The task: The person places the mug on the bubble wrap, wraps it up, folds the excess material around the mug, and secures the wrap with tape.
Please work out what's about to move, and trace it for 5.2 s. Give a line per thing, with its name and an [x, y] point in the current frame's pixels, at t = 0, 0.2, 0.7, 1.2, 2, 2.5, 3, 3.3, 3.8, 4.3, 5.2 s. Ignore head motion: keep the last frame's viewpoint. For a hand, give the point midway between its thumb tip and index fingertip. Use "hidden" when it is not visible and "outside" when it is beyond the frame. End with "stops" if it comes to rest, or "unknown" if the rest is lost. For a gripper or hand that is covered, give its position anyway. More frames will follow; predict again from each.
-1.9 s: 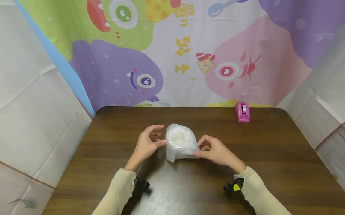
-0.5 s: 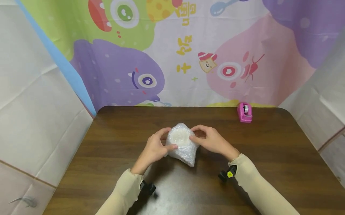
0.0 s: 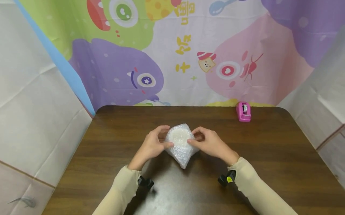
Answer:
white mug wrapped in bubble wrap: [181, 145] [181, 145] [182, 145] [182, 143] [181, 144] [181, 145] [179, 145] [179, 145] [178, 145] [177, 143] [168, 136]
left hand: [171, 134] [170, 135] [168, 138] [181, 154] [171, 151] [163, 144] [164, 141] [166, 141] [165, 141] [164, 139] [155, 135]
right hand: [187, 137] [187, 139] [189, 134] [182, 126] [186, 133] [189, 139] [190, 141] [187, 143] [185, 142] [183, 142] [175, 134]

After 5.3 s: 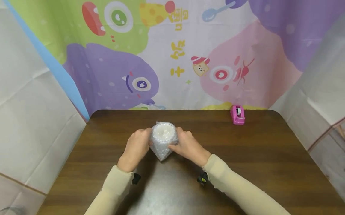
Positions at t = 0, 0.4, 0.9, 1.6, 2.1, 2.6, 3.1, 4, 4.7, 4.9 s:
white mug wrapped in bubble wrap: [163, 139] [163, 139] [162, 139] [159, 135] [157, 133] [155, 131] [155, 131] [155, 130] stops
left hand: [150, 138] [150, 139] [149, 138] [146, 134] [144, 130] [143, 128] [142, 129] [142, 126] stops
right hand: [170, 136] [168, 137] [167, 137] [165, 133] [162, 131] [161, 130] [161, 129] stops

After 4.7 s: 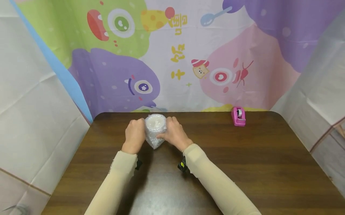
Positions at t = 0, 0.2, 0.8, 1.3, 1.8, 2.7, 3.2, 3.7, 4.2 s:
white mug wrapped in bubble wrap: [156, 130] [155, 130] [154, 128] [153, 129] [152, 128] [151, 126] stops
right hand: [160, 129] [160, 129] [160, 126] [161, 127] [161, 127] [159, 125] [158, 125] stops

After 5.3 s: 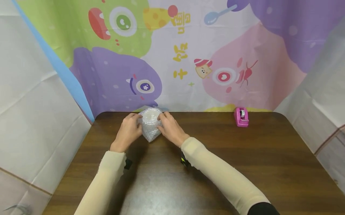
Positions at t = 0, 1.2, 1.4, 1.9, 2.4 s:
white mug wrapped in bubble wrap: [150, 123] [146, 120] [146, 120] [144, 118] [144, 118]
right hand: [157, 122] [153, 118] [152, 117] [150, 116] [150, 116]

